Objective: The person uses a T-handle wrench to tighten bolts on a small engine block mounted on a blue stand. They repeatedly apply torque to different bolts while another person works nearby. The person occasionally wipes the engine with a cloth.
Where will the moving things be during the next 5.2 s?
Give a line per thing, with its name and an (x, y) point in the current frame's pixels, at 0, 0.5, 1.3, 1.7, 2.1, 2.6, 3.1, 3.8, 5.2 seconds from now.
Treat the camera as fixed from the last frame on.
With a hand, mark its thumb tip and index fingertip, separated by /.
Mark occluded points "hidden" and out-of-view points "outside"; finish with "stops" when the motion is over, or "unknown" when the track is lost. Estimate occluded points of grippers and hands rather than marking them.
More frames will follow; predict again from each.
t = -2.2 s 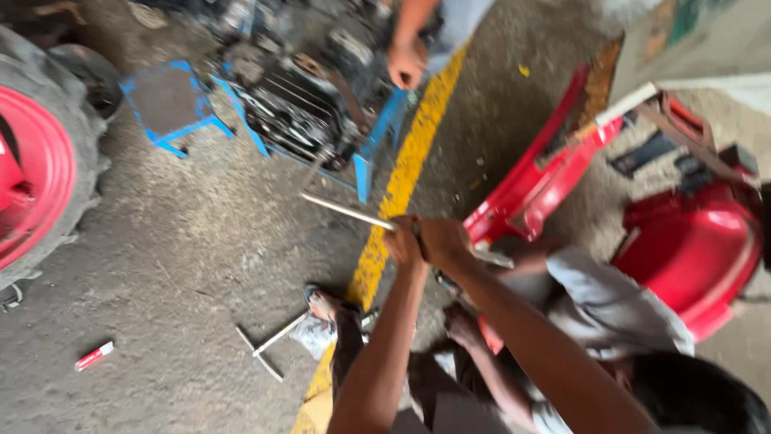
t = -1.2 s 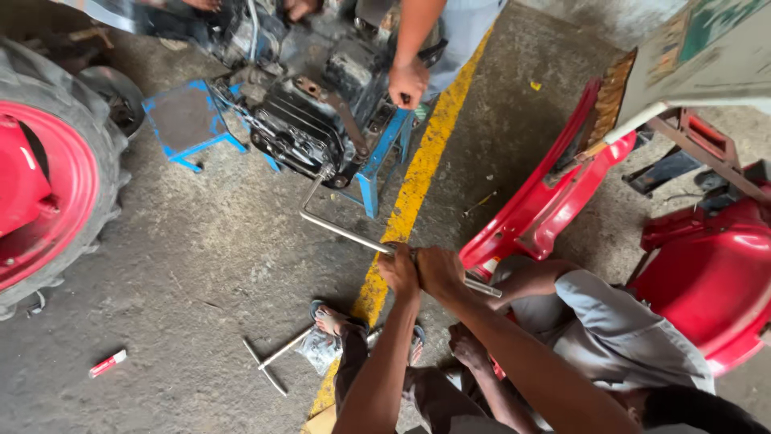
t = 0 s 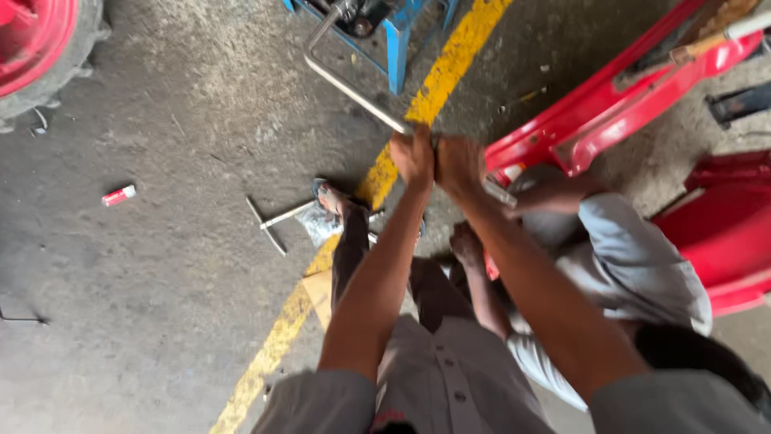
long L-shaped steel socket wrench: (381, 115) (379, 128) (394, 143) (382, 130) (358, 99) (317, 57) (306, 58) (316, 48) (322, 49)
small grey cloth rag: hidden hidden hidden (311, 100) (290, 65) (238, 13) (359, 96) hidden hidden
left hand: (422, 139)/(416, 146) (421, 137)/(418, 149) (371, 121)/(362, 127) (320, 61)/(329, 70) (286, 15)/(292, 13) outside (312, 37)/(309, 40) (350, 64)/(339, 63) (349, 64)/(333, 58)
right hand: (438, 168)/(441, 166) (433, 168)/(436, 160) (416, 172)/(431, 159) (418, 161)/(428, 157) (388, 133)/(396, 129) (330, 76)/(339, 67) (367, 99)/(380, 103) (369, 104)/(381, 101) (372, 109)/(386, 111)

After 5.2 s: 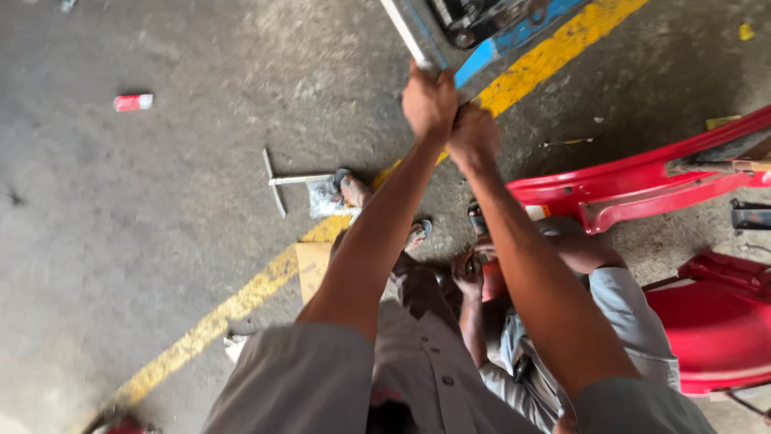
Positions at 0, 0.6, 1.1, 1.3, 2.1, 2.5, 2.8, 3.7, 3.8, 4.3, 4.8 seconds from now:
long L-shaped steel socket wrench: (416, 51) (434, 87) (430, 85) (430, 88) (452, 99) (439, 73) (436, 83) (439, 60) (441, 68) (444, 71) (432, 69)
small grey cloth rag: hidden (420, 68) (389, 16) (391, 24) (444, 72) (467, 98) (464, 102) (463, 88) (463, 93) (464, 97) (461, 105)
left hand: (442, 79)/(424, 65) (414, 23)/(390, 21) outside outside (437, 35)/(426, 33) (482, 84)/(469, 84) (475, 99)/(462, 87) (475, 90)/(466, 88) (474, 91)/(465, 89) (477, 87)/(469, 79) (476, 97)/(456, 80)
right hand: (441, 128)/(453, 134) (442, 125)/(459, 115) (448, 136)/(450, 138) (450, 141)/(454, 144) (478, 137)/(487, 146) (489, 143)/(497, 156) (482, 140)/(489, 151) (474, 137)/(481, 149) (474, 136)/(482, 148) (473, 131)/(481, 143) (469, 138)/(480, 138)

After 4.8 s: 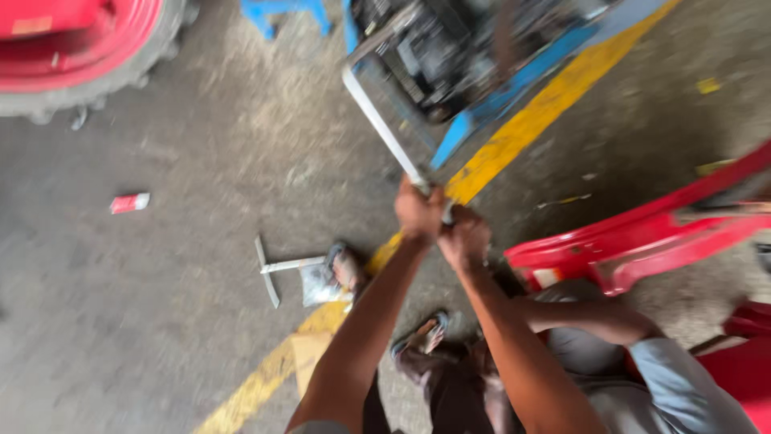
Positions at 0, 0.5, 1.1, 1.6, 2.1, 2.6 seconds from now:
long L-shaped steel socket wrench: (401, 157) (413, 159) (418, 180) (420, 185) (426, 177) (417, 185)
small grey cloth rag: (426, 187) (365, 98) (386, 128) (384, 121) (385, 124) (385, 128)
left hand: (439, 180)/(421, 166) (358, 50)/(364, 55) (375, 67)/(379, 78) (374, 81)/(372, 114) (376, 141)/(369, 164) (372, 84)/(373, 107)
right hand: (437, 215)/(447, 215) (427, 198)/(433, 194) (432, 218)/(434, 219) (435, 223)/(447, 224) (437, 201)/(438, 204) (431, 210)/(438, 215)

